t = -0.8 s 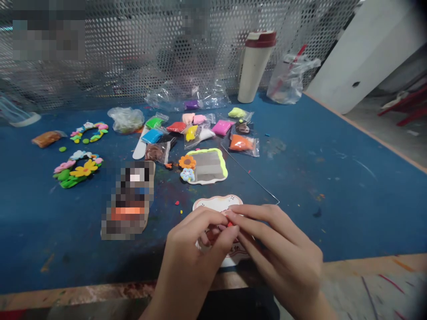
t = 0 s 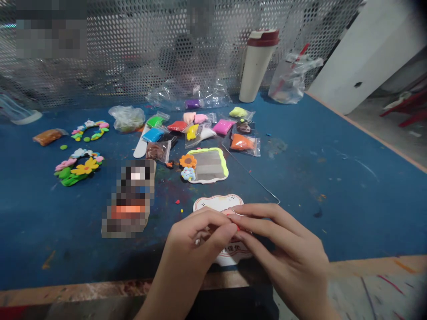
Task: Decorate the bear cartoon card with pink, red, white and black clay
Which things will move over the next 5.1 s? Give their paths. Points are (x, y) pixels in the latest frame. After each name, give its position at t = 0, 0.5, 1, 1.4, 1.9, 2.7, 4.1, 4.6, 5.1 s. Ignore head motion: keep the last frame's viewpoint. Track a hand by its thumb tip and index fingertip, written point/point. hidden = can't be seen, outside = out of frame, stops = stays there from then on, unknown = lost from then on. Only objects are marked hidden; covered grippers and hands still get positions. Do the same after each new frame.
red clay bow piece: (237, 228) (234, 226) (218, 216) (220, 216) (223, 216) hidden (221, 214) stops
left hand: (229, 224)/(237, 239) (224, 218)/(234, 232) (212, 214)/(216, 224) (216, 215)/(222, 220) (217, 215)/(222, 218) (215, 215)/(220, 216) (210, 217)/(220, 214) (209, 224)/(219, 213) (207, 224)/(219, 211)
right hand: (240, 228)/(230, 221) (240, 227)/(229, 222) (258, 221)/(254, 214) (259, 222)/(253, 220) (260, 221)/(253, 221) (261, 222)/(255, 221) (241, 222)/(234, 208) (239, 216)/(229, 208) (241, 217)/(230, 210)

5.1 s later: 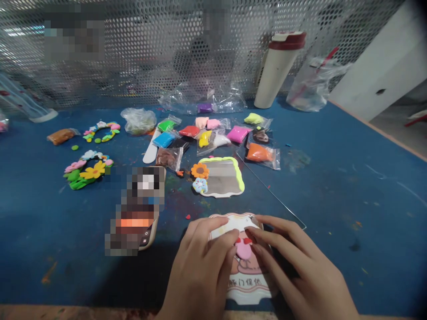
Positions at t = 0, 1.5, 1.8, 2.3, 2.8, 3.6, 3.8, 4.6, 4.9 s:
bear cartoon card: (242, 258) (242, 258) (242, 258) (242, 258) (242, 258) (242, 258) (242, 258) (244, 257) (240, 240)
red clay bow piece: (238, 240) (238, 240) (240, 240) (238, 241) (238, 241) (237, 242) (237, 241) (233, 225) (233, 225)
left hand: (223, 249)/(238, 235) (226, 244)/(239, 237) (225, 244)/(240, 234) (229, 258)/(253, 238) (216, 254)/(244, 230) (233, 256)/(238, 230) (245, 263)/(239, 228) (238, 318)/(227, 213) (235, 298)/(225, 199)
right hand: (263, 246)/(249, 234) (253, 240)/(242, 240) (257, 241)/(245, 236) (279, 245)/(264, 236) (284, 245)/(268, 231) (269, 256)/(243, 240) (281, 255)/(254, 227) (281, 231)/(269, 212) (280, 231)/(267, 212)

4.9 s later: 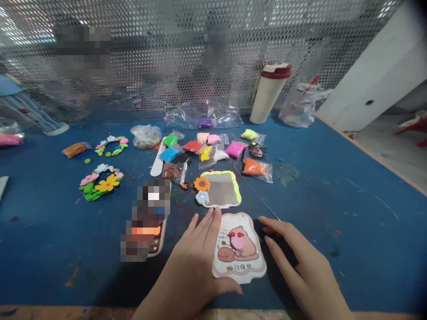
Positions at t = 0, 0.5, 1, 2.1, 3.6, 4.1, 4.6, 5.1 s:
small red clay bit: (192, 225) (192, 225) (192, 225) (237, 235) (240, 225) (229, 230) (195, 218) hidden
left hand: (234, 298)/(225, 211) (229, 283)/(215, 208) (181, 218)/(186, 223) (234, 228)/(237, 249) (235, 222)/(248, 247) (235, 226)/(243, 241) (191, 215)/(197, 223) (189, 216)/(198, 207)
right hand: (271, 239)/(260, 223) (268, 238)/(260, 223) (280, 219)/(269, 207) (246, 239)/(232, 235) (252, 227)/(242, 228) (248, 234)/(237, 224) (215, 160)/(212, 155) unknown

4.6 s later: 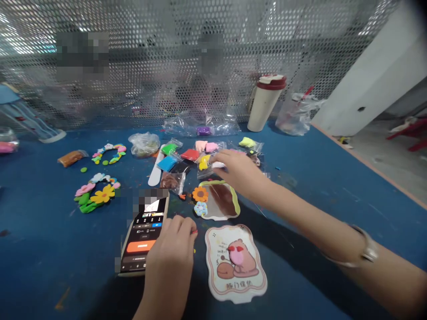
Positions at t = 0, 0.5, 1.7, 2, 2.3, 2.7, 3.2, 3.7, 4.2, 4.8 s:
bag of red clay: (191, 155) hidden (250, 238) (251, 236) (256, 233) (248, 220) (254, 250) (246, 239) (249, 239) (240, 236)
left hand: (190, 229)/(195, 237) (188, 230)/(197, 220) (253, 252)/(247, 267) (269, 278)/(250, 260) (254, 261)/(252, 268) (241, 251)/(250, 246) (256, 267)/(244, 230) (241, 246)/(240, 219) (235, 243)/(240, 221) (233, 242)/(229, 214)

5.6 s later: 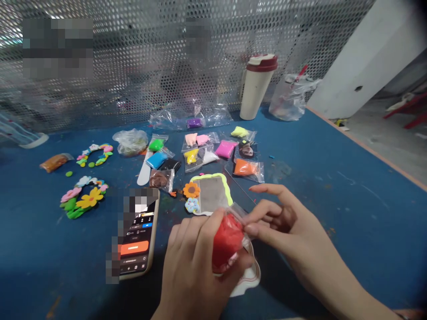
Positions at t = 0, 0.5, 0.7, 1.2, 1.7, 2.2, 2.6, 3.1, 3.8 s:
bag of red clay: (228, 241) (235, 262) (245, 306) hidden (191, 220) (177, 180) (170, 160) stops
bag of white clay: (209, 156) (209, 156) (209, 156) (209, 156) (209, 156) (211, 157) (226, 148) (246, 236) (245, 231)
left hand: (238, 253)/(220, 214) (219, 244)/(233, 244) (226, 277)/(242, 275) (256, 309)/(261, 265) (189, 155)/(188, 146) (207, 148)/(204, 143) (213, 136)/(215, 141) (221, 236)/(241, 247) (251, 259)/(262, 271)
right hand: (244, 224)/(252, 192) (254, 236)/(260, 201) (278, 268)/(272, 228) (273, 278)/(284, 229) (262, 181)/(258, 168) (259, 186)/(257, 172) (268, 184)/(277, 163) (252, 238)/(292, 186) (268, 245)/(303, 202)

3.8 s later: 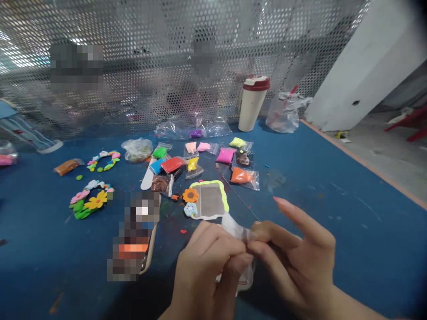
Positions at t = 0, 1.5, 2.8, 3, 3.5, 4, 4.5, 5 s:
bag of white clay: (235, 230) (236, 226) (239, 245) (235, 243) (231, 236) (232, 244) (240, 247) (241, 249)
small white clay bit: hidden hidden hidden hidden (257, 238) (260, 211) stops
left hand: (238, 253)/(247, 264) (225, 244)/(228, 243) (231, 252)/(243, 245) (226, 246)/(238, 246) (227, 241)/(232, 236) (219, 242)/(231, 230) (226, 247)/(239, 238) (228, 247)/(242, 240)
right hand: (253, 242)/(274, 201) (259, 238)/(271, 204) (243, 244)/(242, 241) (242, 243)/(238, 243) (253, 235)/(254, 238) (259, 223)/(257, 210) (256, 218)/(261, 216) (256, 212)/(261, 210)

